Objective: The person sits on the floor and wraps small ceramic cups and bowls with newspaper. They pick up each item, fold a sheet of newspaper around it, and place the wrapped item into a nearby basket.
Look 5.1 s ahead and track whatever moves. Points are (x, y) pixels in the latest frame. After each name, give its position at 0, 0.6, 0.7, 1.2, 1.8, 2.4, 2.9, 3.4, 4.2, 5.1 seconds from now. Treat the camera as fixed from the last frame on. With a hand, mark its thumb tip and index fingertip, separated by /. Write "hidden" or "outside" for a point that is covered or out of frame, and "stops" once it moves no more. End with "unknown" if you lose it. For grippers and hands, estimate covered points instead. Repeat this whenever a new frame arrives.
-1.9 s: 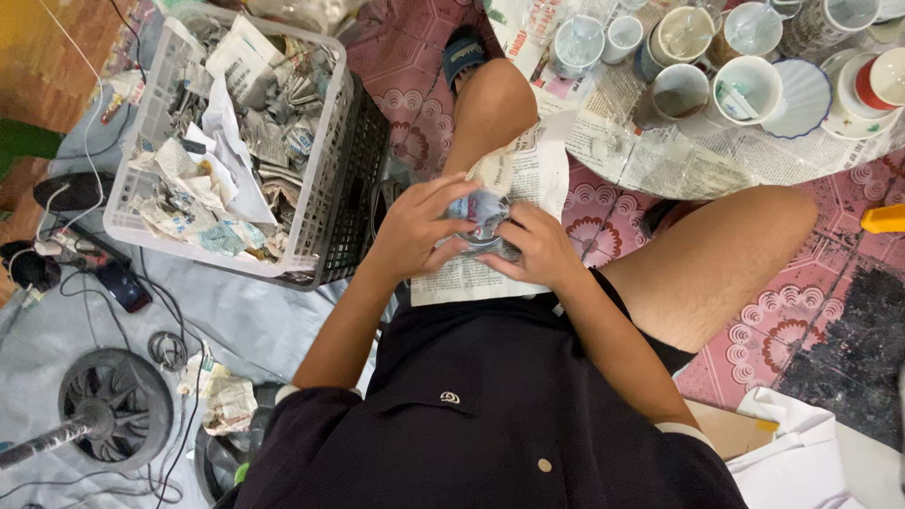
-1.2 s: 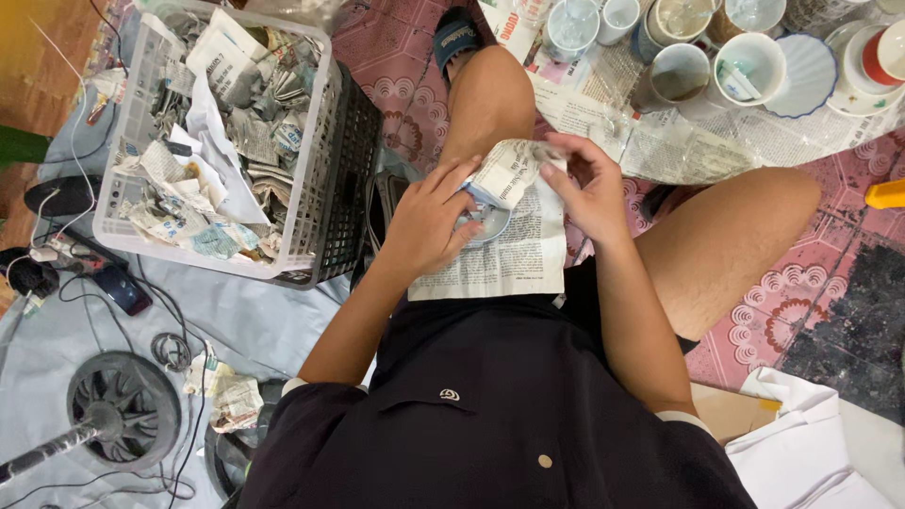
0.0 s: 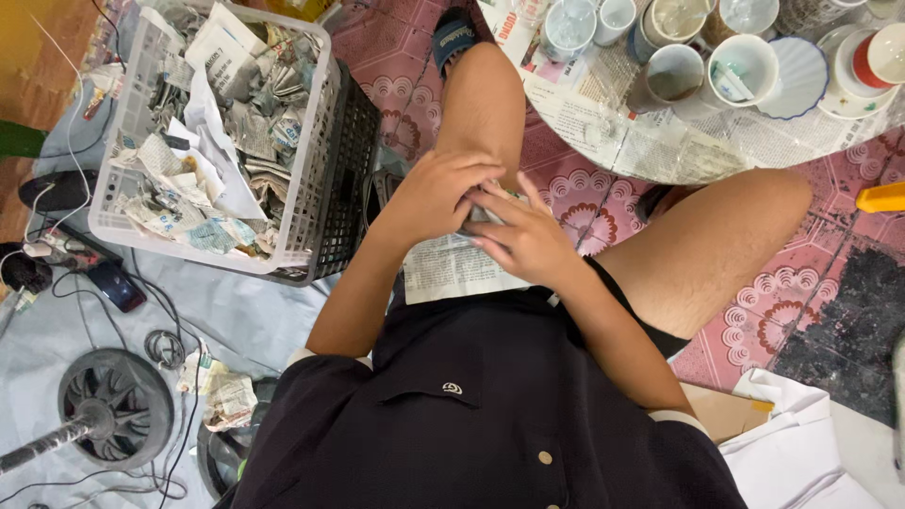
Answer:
newspaper sheet with blue and red print: (464, 254) (488, 247) (483, 247) (456, 239) (456, 222) (462, 203) (469, 192) (468, 189) (469, 188) (484, 192)
left hand: (474, 196)/(500, 168) (468, 182)/(484, 173) (468, 183)/(485, 173) (468, 185)/(479, 171) (415, 197)/(435, 186) (451, 233)/(462, 242) (472, 246)/(473, 215) (467, 242)/(462, 225) (492, 246)/(442, 191) (470, 243)/(475, 197)
right hand: (476, 247)/(469, 223) (534, 233)/(528, 229) (522, 227)/(519, 225) (470, 259)/(463, 208) (481, 248)/(481, 226) (476, 242)/(476, 225) (478, 237)/(481, 214) (478, 237)/(468, 226) (480, 233)/(473, 219) (482, 237)/(481, 224)

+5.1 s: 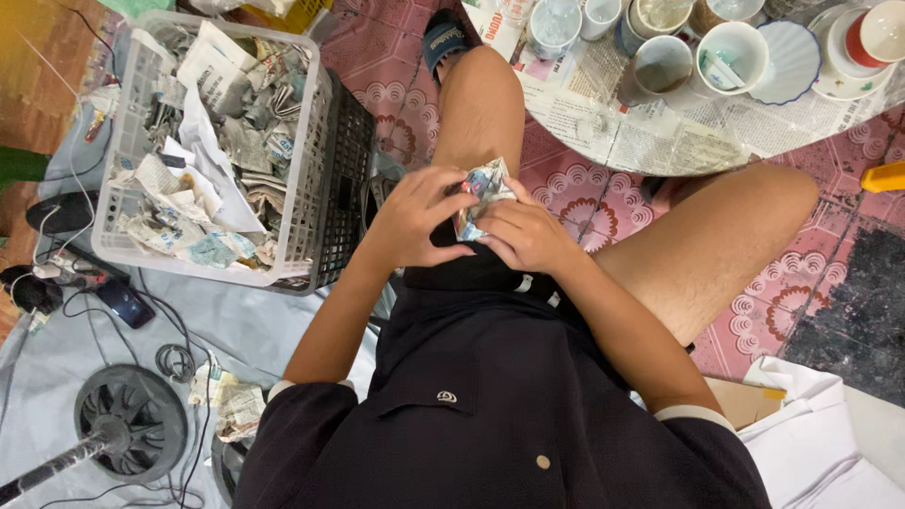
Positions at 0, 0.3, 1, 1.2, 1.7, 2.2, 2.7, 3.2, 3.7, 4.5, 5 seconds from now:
newspaper sheet with blue and red print: (484, 195) (473, 205) (471, 162) (458, 43) outside outside outside outside outside outside hidden
newspaper sheet with green photo: hidden hidden hidden hidden hidden hidden hidden hidden hidden (251, 110) (312, 140)
left hand: (468, 247)/(471, 201) (462, 249)/(470, 210) (452, 180)/(453, 160) (451, 56)/(449, 27) outside outside (479, 58)/outside (385, 206)/(383, 181) (299, 178)/(295, 163) (258, 135)/(241, 124) (309, 158)/(296, 140)
right hand: (480, 240)/(479, 227) (473, 242)/(472, 231) (490, 186)/(488, 154) (531, 149)/(542, 98) (543, 140)/(561, 86) (544, 136)/(558, 81) (514, 159)/(522, 114) (389, 249)/(369, 215) (340, 254)/(321, 229) (339, 247)/(324, 219) (378, 210)/(376, 178)

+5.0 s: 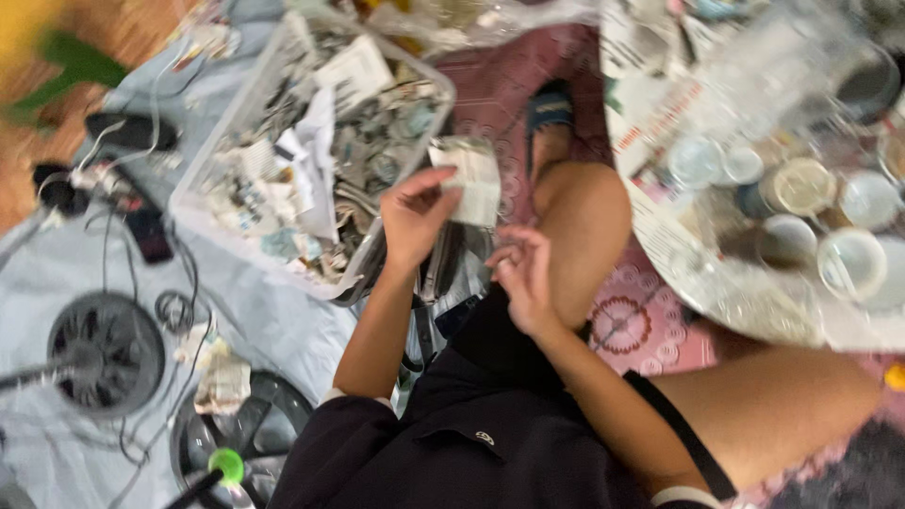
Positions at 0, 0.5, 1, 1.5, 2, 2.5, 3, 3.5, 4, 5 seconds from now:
newspaper sheet with green photo: (468, 180) (695, 342) (696, 331) (699, 319) (710, 332) (684, 358) (702, 324) (685, 372) (699, 378) (596, 298)
left hand: (457, 195)/(453, 175) (666, 334)/(675, 318) (680, 340)/(675, 334) (649, 297)/(642, 299) (657, 321)/(654, 318) (666, 341)/(664, 337) (659, 293)/(648, 295) (685, 345)/(687, 324) (673, 351)/(672, 341) (579, 212)/(563, 195)
right hand: (503, 266)/(514, 236) (712, 336)/(738, 317) (685, 350)/(736, 308) (748, 338)/(728, 315) (692, 352)/(750, 330) (669, 361)/(721, 340) (711, 362)/(738, 369) (719, 355)/(730, 355) (804, 387)/(787, 374) (652, 347)/(659, 338)

